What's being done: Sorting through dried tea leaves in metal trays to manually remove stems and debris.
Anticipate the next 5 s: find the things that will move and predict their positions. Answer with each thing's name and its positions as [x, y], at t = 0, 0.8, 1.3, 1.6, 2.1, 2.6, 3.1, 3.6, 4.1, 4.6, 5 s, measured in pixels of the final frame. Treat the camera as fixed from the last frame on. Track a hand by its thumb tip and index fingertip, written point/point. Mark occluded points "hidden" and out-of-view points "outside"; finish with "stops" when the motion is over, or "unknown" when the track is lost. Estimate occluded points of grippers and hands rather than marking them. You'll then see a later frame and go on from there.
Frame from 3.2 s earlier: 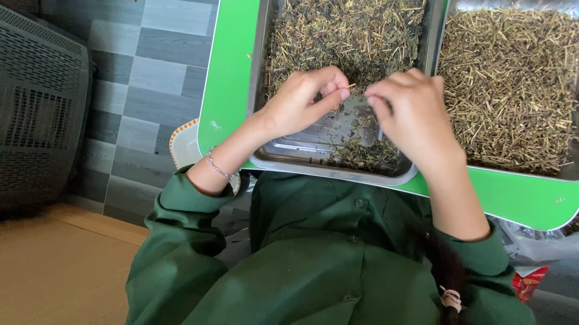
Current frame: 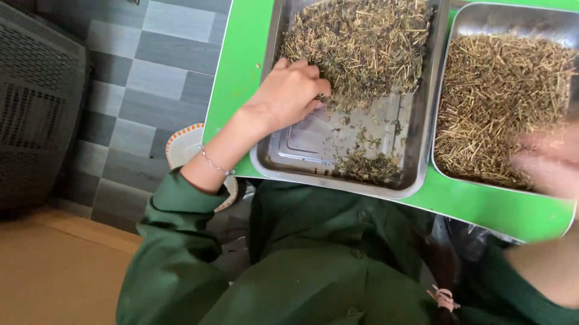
thin pale tea stem: hidden hidden hidden hidden hidden hidden hidden hidden [360, 109] [370, 115] [374, 128]
left hand: [320, 108]/[327, 96] [318, 112]/[320, 107] [329, 102]/[329, 96] [336, 116]/[333, 110] [348, 124]/[344, 120] [344, 120]/[352, 120] [333, 116]/[341, 118] [344, 122]/[342, 120] [334, 109]/[346, 113] [367, 123]/[362, 123] [374, 135]/[372, 138]
right hand: [516, 158]/[517, 139] [370, 123]/[376, 125] [390, 120]/[377, 110] [385, 122]/[374, 119] [387, 118]/[379, 115] [470, 120]/[459, 123] [398, 125]/[386, 117] [375, 122]/[386, 123] [399, 129]/[392, 124] [375, 130]/[372, 126] [383, 127]/[379, 125]

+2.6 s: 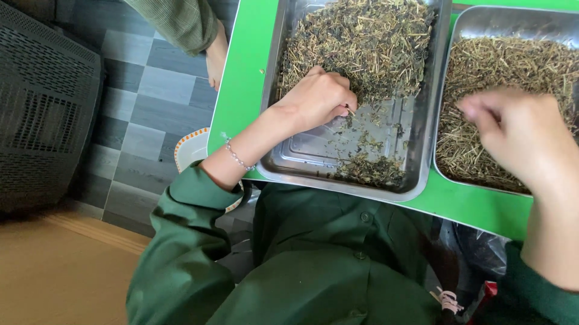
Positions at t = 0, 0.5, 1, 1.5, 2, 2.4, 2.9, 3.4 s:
thin pale tea stem: hidden hidden hidden [360, 101] [370, 107] [373, 120] [394, 123] hidden
left hand: [344, 113]/[352, 113] [333, 110]/[341, 111] [345, 115]/[342, 113] [334, 103]/[346, 106] [366, 115]/[362, 115] [374, 127]/[372, 130] [382, 136]/[384, 137] [341, 113]/[350, 121]
right hand: [472, 108]/[461, 111] [399, 116]/[386, 108] [376, 114]/[387, 114] [400, 120]/[393, 115] [375, 121]/[372, 118] [383, 118]/[378, 116] [411, 107]/[410, 108] [452, 107]/[455, 110]

